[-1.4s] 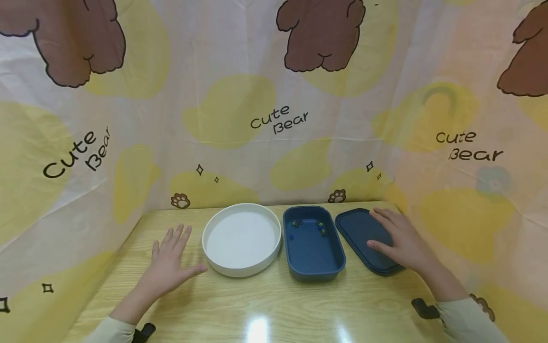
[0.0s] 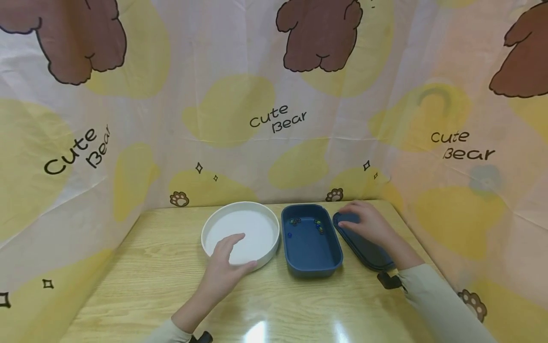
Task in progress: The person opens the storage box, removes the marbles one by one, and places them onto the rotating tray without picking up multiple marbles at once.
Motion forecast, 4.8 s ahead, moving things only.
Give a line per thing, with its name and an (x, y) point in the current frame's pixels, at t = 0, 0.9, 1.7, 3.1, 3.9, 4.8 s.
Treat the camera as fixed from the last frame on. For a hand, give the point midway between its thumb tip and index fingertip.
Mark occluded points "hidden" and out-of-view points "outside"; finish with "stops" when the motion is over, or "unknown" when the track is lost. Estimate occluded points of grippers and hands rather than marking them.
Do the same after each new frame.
blue glass marble: (289, 234) (289, 234) (289, 234) hidden (287, 227) (291, 213)
left hand: (248, 250) (284, 260) (290, 255) (288, 252) stops
right hand: (336, 219) (311, 219) (296, 222) (286, 228) (283, 227) (288, 215)

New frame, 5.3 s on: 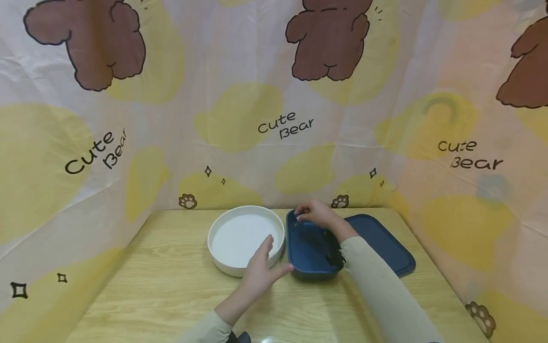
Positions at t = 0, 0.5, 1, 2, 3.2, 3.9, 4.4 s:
blue glass marble: (296, 215) (291, 214) (285, 214) (260, 212) (240, 226) (242, 246) (242, 246)
left hand: (278, 250) (241, 243) (211, 247) (215, 254) stops
right hand: (293, 217) (288, 215) (281, 216) (261, 212) (243, 224) (243, 224) (262, 213)

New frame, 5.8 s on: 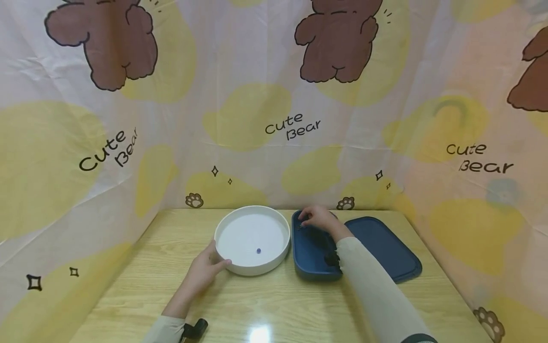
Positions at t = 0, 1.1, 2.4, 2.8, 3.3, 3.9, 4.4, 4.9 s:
amber glass marble: hidden (297, 231) (293, 217) (287, 212) (273, 211) (259, 214) (245, 242) (245, 242)
right hand: (298, 223) (294, 232) (292, 218) (287, 213) (276, 210) (260, 215) (253, 219) (266, 213)

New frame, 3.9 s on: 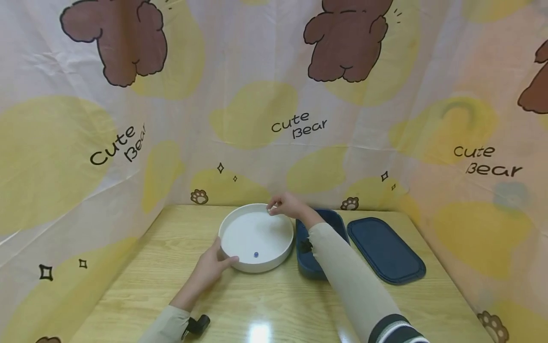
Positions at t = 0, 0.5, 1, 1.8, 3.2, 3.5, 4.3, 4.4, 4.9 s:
amber glass marble: (269, 211) (255, 238) stops
pale green glass marble: hidden hidden hidden hidden (308, 228) (308, 228) (308, 221) (308, 219) (298, 214)
right hand: (265, 212) (258, 216) (271, 211) (300, 219) (302, 228) (301, 228) (300, 221) (299, 220) (291, 216)

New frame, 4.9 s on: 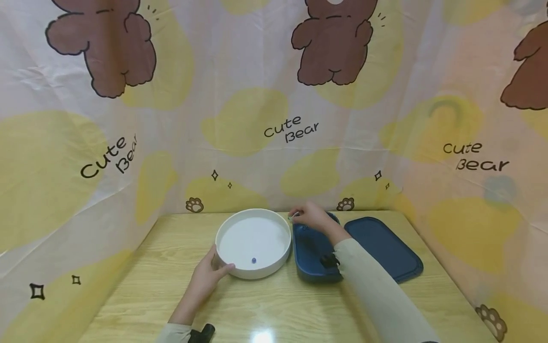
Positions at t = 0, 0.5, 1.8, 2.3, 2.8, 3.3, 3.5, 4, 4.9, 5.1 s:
pale green glass marble: (290, 217) (268, 215) (244, 250) stops
greenish glass marble: hidden hidden hidden hidden hidden hidden hidden (305, 229) (300, 218) (297, 216)
right hand: (286, 220) (271, 217) (265, 218) (292, 218) (299, 224) (301, 227) (301, 227) (302, 230) (297, 219) (294, 216)

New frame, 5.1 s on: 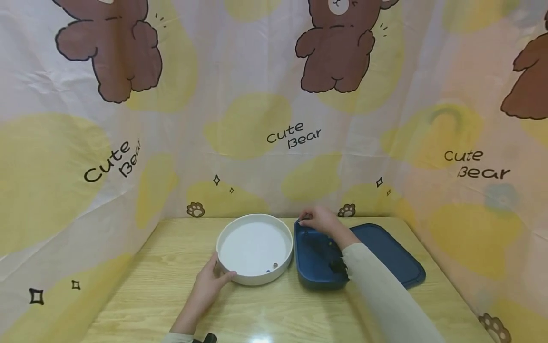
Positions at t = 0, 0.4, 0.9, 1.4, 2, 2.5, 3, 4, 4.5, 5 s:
greenish glass marble: (300, 221) (292, 217) (276, 223) (266, 226) (247, 251) stops
dark glass marble: hidden hidden hidden hidden hidden hidden hidden (304, 235) (302, 229) (292, 225)
right hand: (296, 222) (288, 220) (277, 224) (268, 226) (268, 223) (289, 223) (299, 230) (300, 237) (298, 231) (289, 228)

